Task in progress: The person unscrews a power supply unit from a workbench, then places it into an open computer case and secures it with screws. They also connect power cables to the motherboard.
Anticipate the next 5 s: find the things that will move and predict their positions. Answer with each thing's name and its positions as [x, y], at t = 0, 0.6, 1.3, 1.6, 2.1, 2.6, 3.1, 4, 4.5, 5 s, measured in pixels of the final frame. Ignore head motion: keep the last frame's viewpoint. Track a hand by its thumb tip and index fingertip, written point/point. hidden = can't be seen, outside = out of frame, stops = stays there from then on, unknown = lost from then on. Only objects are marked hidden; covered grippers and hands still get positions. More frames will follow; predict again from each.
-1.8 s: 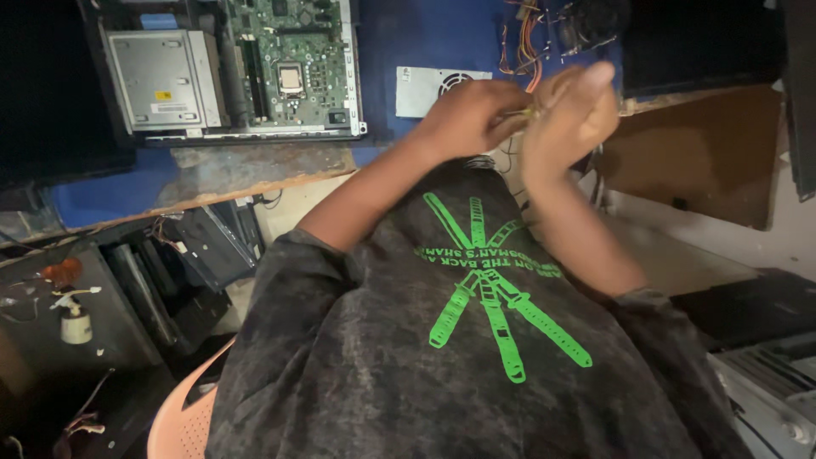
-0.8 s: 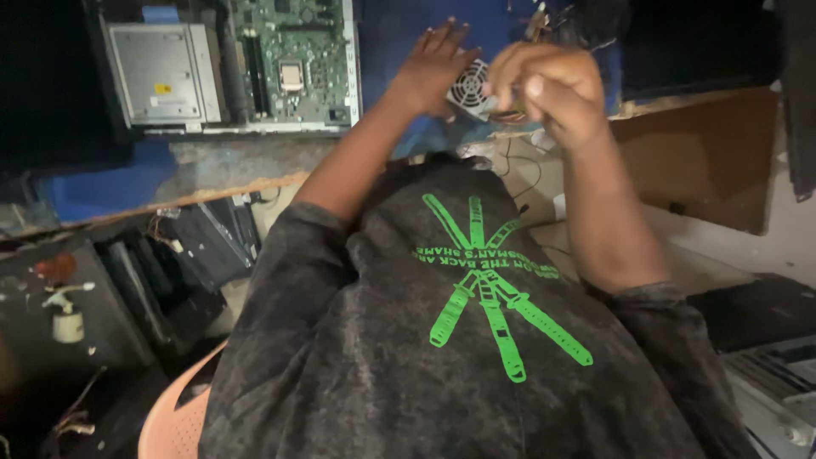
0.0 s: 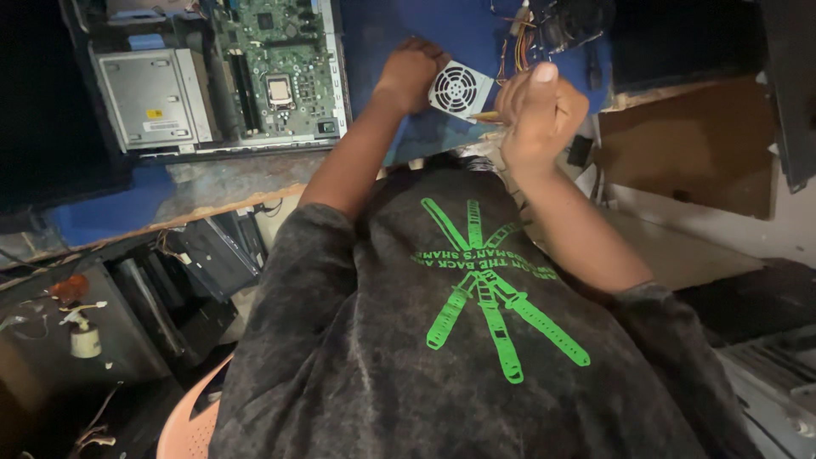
yellow long screwdriver: [497, 117] [548, 136] [370, 99] [368, 150] [395, 159] [495, 126] [454, 91] [516, 147] [512, 146] [543, 138]
silver power supply with round fan grille and orange cables: [444, 85] [428, 99] [470, 99] stops
left hand: [433, 90]/[452, 51] [423, 126]/[424, 68] [397, 107]/[396, 106] [388, 157]/[384, 150] [414, 173]/[409, 161] [513, 143]/[515, 128] [496, 109]/[501, 110] [410, 100]/[408, 86] [415, 108]/[414, 95] [399, 110]/[391, 93]
right hand: [550, 74]/[522, 118] [637, 174]/[616, 192] [552, 87]/[556, 79] [539, 60]/[551, 52] [536, 55]/[534, 55] [510, 142]/[497, 139] [484, 186]/[474, 177] [566, 177]/[557, 187] [566, 174]/[556, 184] [619, 164]/[622, 146]

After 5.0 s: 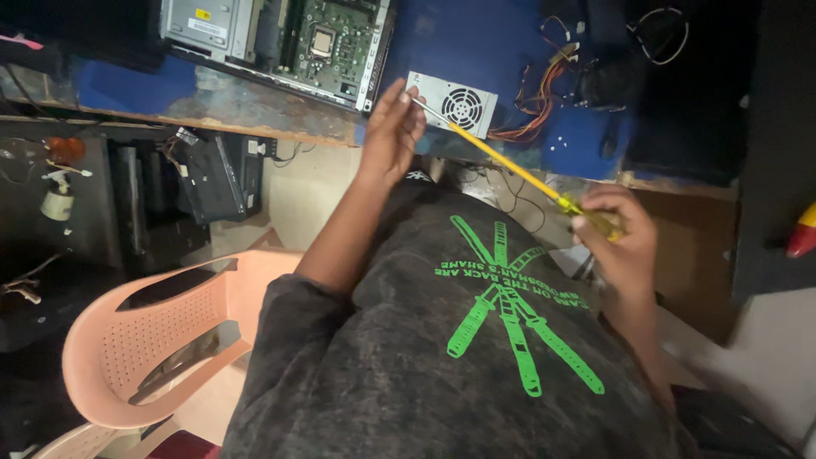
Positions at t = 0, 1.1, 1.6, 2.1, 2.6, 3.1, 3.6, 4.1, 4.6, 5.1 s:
yellow long screwdriver: [520, 172] [506, 191] [494, 165] [499, 126] [507, 144] [499, 154] [492, 147] [500, 156] [503, 146] [477, 140]
left hand: [405, 98]/[405, 82] [459, 134]/[453, 130] [456, 133]/[450, 127] [483, 147]/[484, 129] [488, 156]/[495, 140] [481, 167]/[492, 143] [486, 158]/[507, 130] [488, 166]/[504, 147] [493, 168]/[510, 138] [479, 154]/[508, 133]
right hand: [578, 223]/[586, 206] [543, 259]/[539, 244] [517, 219]/[522, 199] [463, 118]/[522, 121] [483, 144]/[538, 157] [479, 146]/[528, 163] [473, 142]/[525, 147] [487, 148]/[533, 167] [490, 135]/[537, 151] [472, 157]/[504, 140]

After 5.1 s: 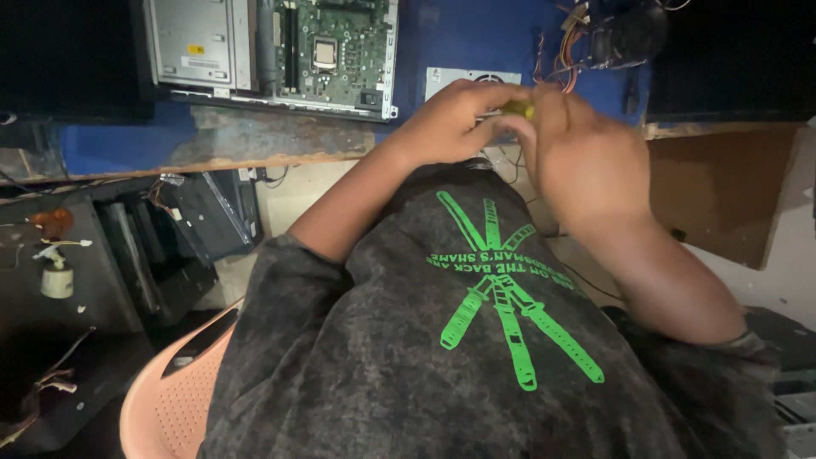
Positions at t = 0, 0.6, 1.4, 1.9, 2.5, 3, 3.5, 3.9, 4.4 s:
yellow long screwdriver: [513, 110] [515, 123] [517, 141] [517, 132] [511, 120] [507, 111] [551, 167] [571, 206] hidden
silver power supply with round fan grille and orange cables: [472, 84] [469, 97] [477, 96] [479, 93] [471, 92] [450, 93] [429, 94] [415, 72] [416, 118]
left hand: [504, 125]/[530, 97] [488, 130]/[501, 92] [438, 110]/[463, 63] [443, 108]/[468, 58] [443, 106]/[465, 57] [427, 101]/[448, 56] [428, 97]/[439, 52] [426, 103]/[404, 49] [431, 165]/[375, 107]
right hand: [510, 128]/[540, 105] [502, 132]/[542, 138] [505, 183]/[528, 177] [500, 156]/[528, 160] [510, 112]/[521, 132] [488, 71]/[477, 115] [652, 189]/[620, 210] [612, 194]/[600, 205] [546, 161]/[548, 173]

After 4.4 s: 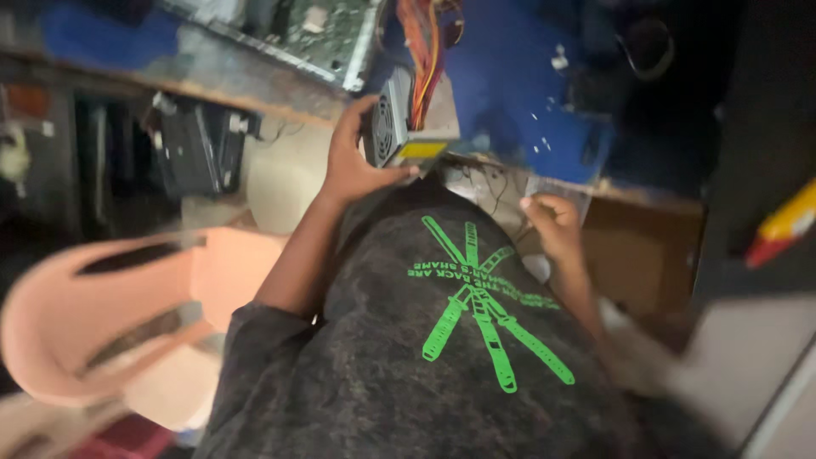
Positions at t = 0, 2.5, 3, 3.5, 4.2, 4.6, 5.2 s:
yellow long screwdriver: hidden hidden hidden [361, 150] [462, 154] [503, 186] [527, 196]
open computer case: [274, 18] [274, 18] [274, 18] [274, 18] [274, 18] outside outside
right hand: [525, 202]/[525, 214] [376, 142]/[385, 149] [366, 148]/[373, 152] [401, 145]/[402, 172] [535, 146]/[514, 170] [554, 171]/[541, 194] [555, 180]/[547, 197]

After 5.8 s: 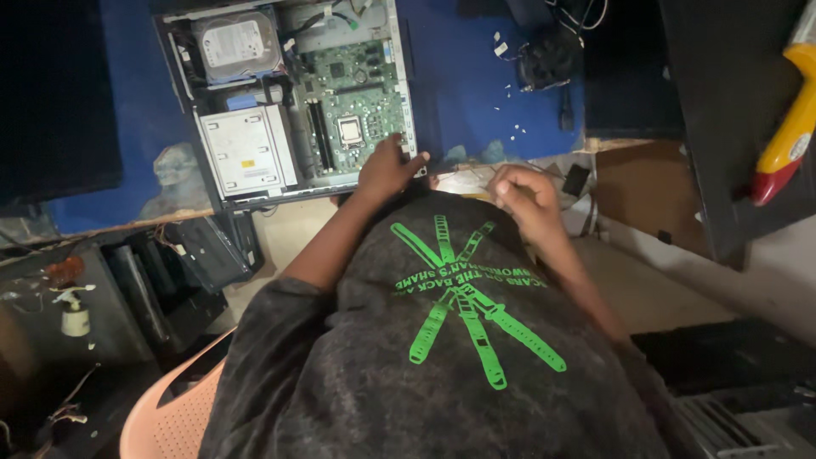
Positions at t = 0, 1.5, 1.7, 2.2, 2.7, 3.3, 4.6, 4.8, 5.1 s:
yellow long screwdriver: [485, 196] [227, 167] [233, 159] [182, 122] [185, 118] [189, 109] [194, 110] [180, 116] [76, 175]
open computer case: [293, 99] [306, 99] [309, 99] [307, 100] [291, 106] [280, 99] [267, 105] stops
gray power supply with mesh vent and yellow, red and black cables: outside outside outside outside outside outside outside [333, 48] [211, 154]
left hand: [427, 155]/[397, 132] [276, 189]/[269, 214] [272, 184]/[266, 207] [225, 149]/[213, 167] [226, 150]/[205, 146] [214, 159]/[207, 156] [325, 126]/[214, 91] [252, 127]/[210, 124] [150, 157]/[108, 165]
right hand: [501, 185]/[503, 203] outside outside [388, 91]/[401, 91] [402, 116]/[432, 96] [426, 85]/[477, 41] [413, 42]/outside [355, 93]/[356, 67] [295, 175]/[268, 94]

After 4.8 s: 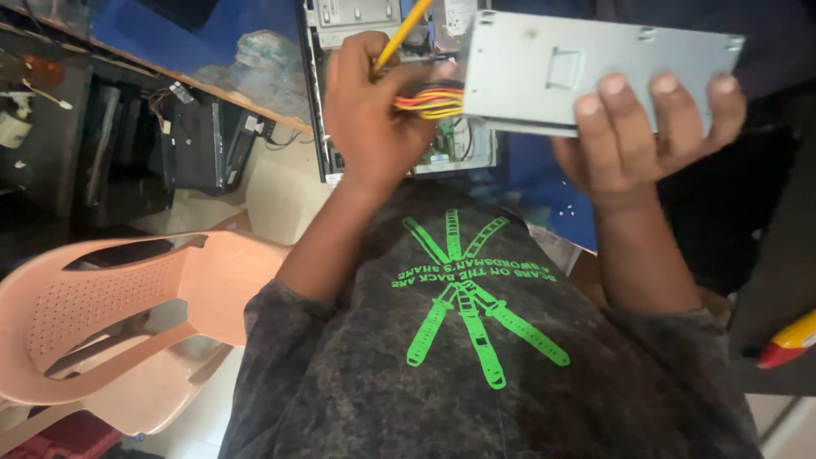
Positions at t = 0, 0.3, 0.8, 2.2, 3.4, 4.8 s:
yellow long screwdriver: [403, 32] [343, 23] [204, 16] [189, 78] [443, 21] [405, 24]
gray power supply with mesh vent and yellow, red and black cables: [599, 74] [438, 92] [259, 72] [196, 111] [441, 77] [442, 94]
left hand: [448, 83]/[425, 57] [414, 54]/[386, 36] [260, 56]/[231, 32] [228, 112]/[199, 91] [404, 50]/[404, 37] [392, 61]/[404, 37]
right hand: [545, 114]/[590, 98] [450, 146]/[512, 70] [441, 123]/[474, 88] [391, 92]/[416, 93] [442, 118]/[498, 59] [437, 117]/[463, 60]

